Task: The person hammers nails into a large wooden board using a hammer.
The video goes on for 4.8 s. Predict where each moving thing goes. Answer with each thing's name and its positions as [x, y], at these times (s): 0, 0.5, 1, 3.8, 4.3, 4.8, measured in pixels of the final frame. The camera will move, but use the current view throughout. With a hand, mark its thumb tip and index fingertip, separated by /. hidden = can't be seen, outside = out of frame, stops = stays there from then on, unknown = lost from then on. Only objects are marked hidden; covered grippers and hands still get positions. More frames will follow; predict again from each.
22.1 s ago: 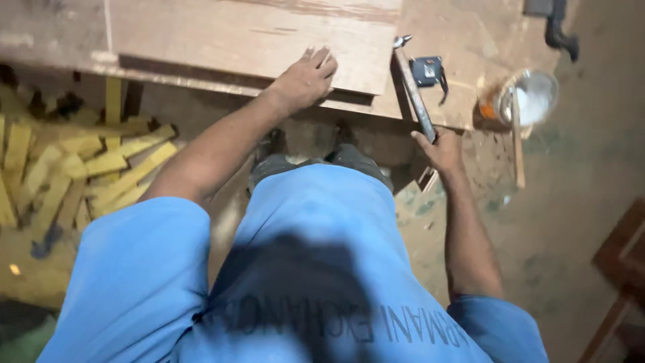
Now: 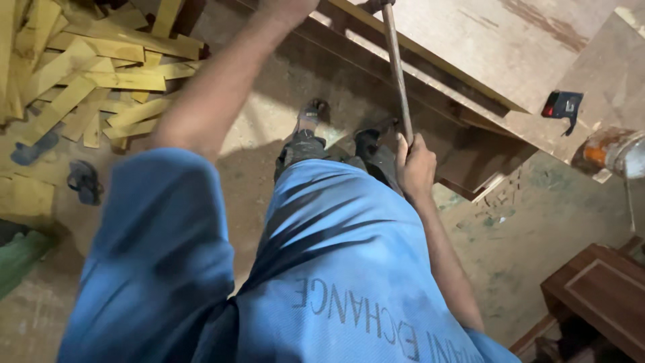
wooden-handled hammer: [398, 71] [402, 83] [445, 103] [523, 232] [402, 97] [409, 99]
right hand: [400, 134]/[407, 146] [401, 149]/[405, 158] [421, 167]/[417, 177] [436, 185]/[430, 182] [415, 160]/[418, 162] [411, 160]/[419, 169]

